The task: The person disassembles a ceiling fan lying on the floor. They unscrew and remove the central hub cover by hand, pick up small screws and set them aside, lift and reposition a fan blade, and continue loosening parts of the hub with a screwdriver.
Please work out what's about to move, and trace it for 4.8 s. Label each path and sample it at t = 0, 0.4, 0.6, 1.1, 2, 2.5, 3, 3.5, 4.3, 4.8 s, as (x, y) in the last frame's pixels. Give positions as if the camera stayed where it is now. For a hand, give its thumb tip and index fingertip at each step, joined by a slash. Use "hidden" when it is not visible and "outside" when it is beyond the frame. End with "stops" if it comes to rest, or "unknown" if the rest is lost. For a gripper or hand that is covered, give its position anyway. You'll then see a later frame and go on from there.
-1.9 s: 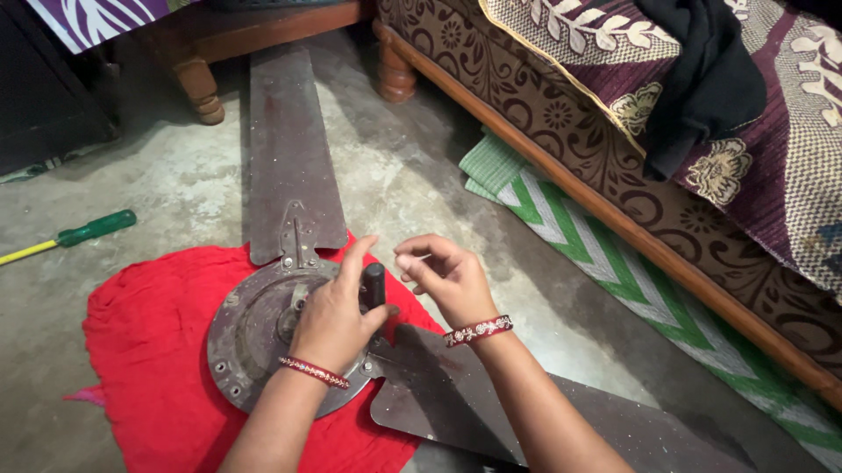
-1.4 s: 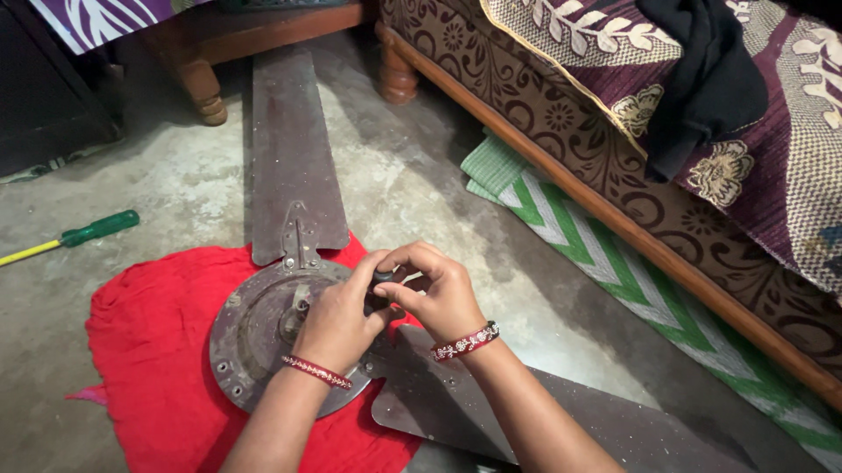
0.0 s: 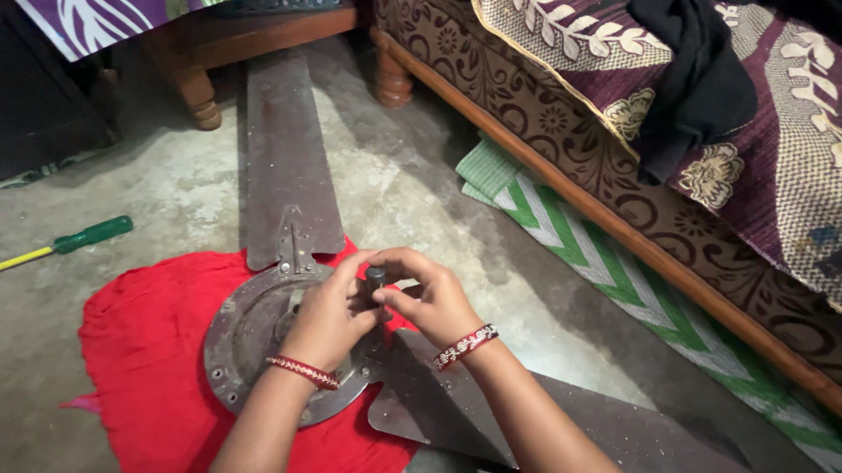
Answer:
black-handled screwdriver: (378, 293) (386, 295) (380, 297) (381, 297) (359, 295) (357, 295) (354, 293) (357, 298) (366, 302) (370, 303)
left hand: (378, 313)/(374, 256) (382, 318)/(376, 257) (378, 317)/(372, 259) (376, 321)/(372, 269) (378, 317)/(350, 274) (380, 314)/(357, 289) (370, 308)/(361, 290) (373, 316)/(360, 297) (389, 322)/(355, 283) (384, 324)/(360, 285)
right hand: (380, 296)/(374, 268) (382, 290)/(385, 268) (385, 291)/(376, 265) (383, 291)/(377, 263) (394, 353)/(384, 316) (384, 377)/(366, 307) (386, 375)/(372, 310) (386, 375)/(374, 316) (394, 321)/(379, 284) (372, 297)/(368, 273)

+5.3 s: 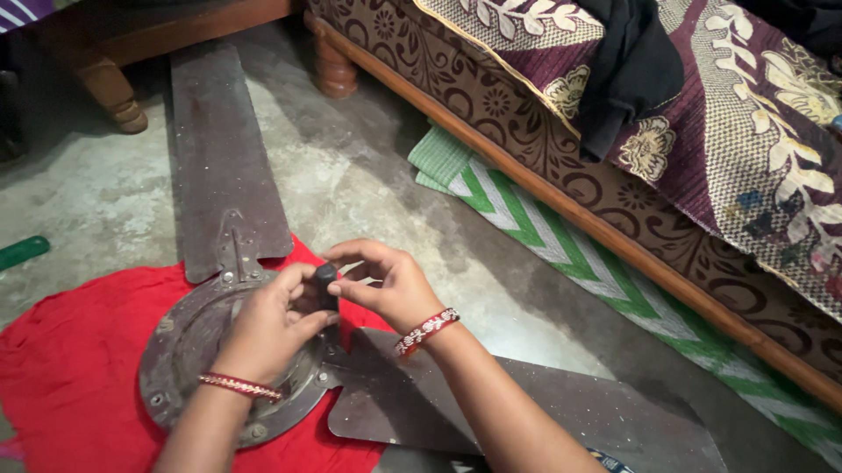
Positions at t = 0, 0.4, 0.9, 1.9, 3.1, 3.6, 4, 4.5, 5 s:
black-handled screwdriver: (329, 296) (323, 293) (329, 297) (326, 297) (330, 299) (326, 302) (331, 298) (341, 290) (352, 281)
left hand: (332, 319)/(327, 283) (339, 308)/(320, 248) (338, 314)/(332, 253) (339, 302)/(333, 264) (337, 310)/(345, 272) (348, 305)/(333, 268) (334, 303)/(344, 254) (349, 292)/(342, 248) (344, 290)/(332, 238)
right hand: (337, 290)/(330, 260) (358, 349)/(344, 301) (365, 372)/(348, 316) (367, 371)/(351, 315) (365, 372)/(348, 312) (358, 330)/(348, 302) (347, 317)/(345, 299) (352, 317)/(354, 304) (354, 308)/(351, 283)

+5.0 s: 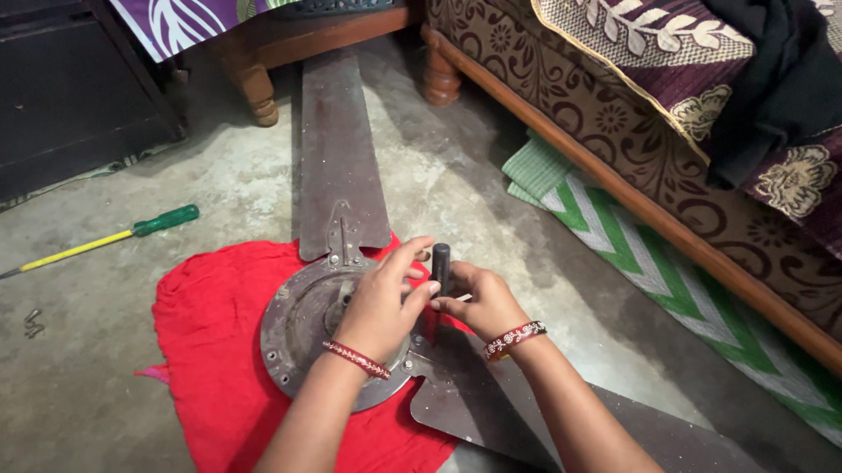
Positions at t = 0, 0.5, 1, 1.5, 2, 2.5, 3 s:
black-handled screwdriver: (439, 280) (436, 276) (457, 273) (468, 290) (460, 292) (464, 292) (468, 293)
left hand: (434, 286)/(429, 236) (424, 285)/(423, 236) (440, 320)/(438, 266) (432, 326)/(436, 278) (426, 324)/(433, 277) (410, 320)/(419, 314) (402, 335)/(416, 330)
right hand: (436, 306)/(435, 281) (433, 298)/(432, 281) (455, 292)/(463, 273) (477, 306)/(476, 292) (455, 300)/(456, 286) (446, 320)/(441, 310) (434, 345)/(428, 332)

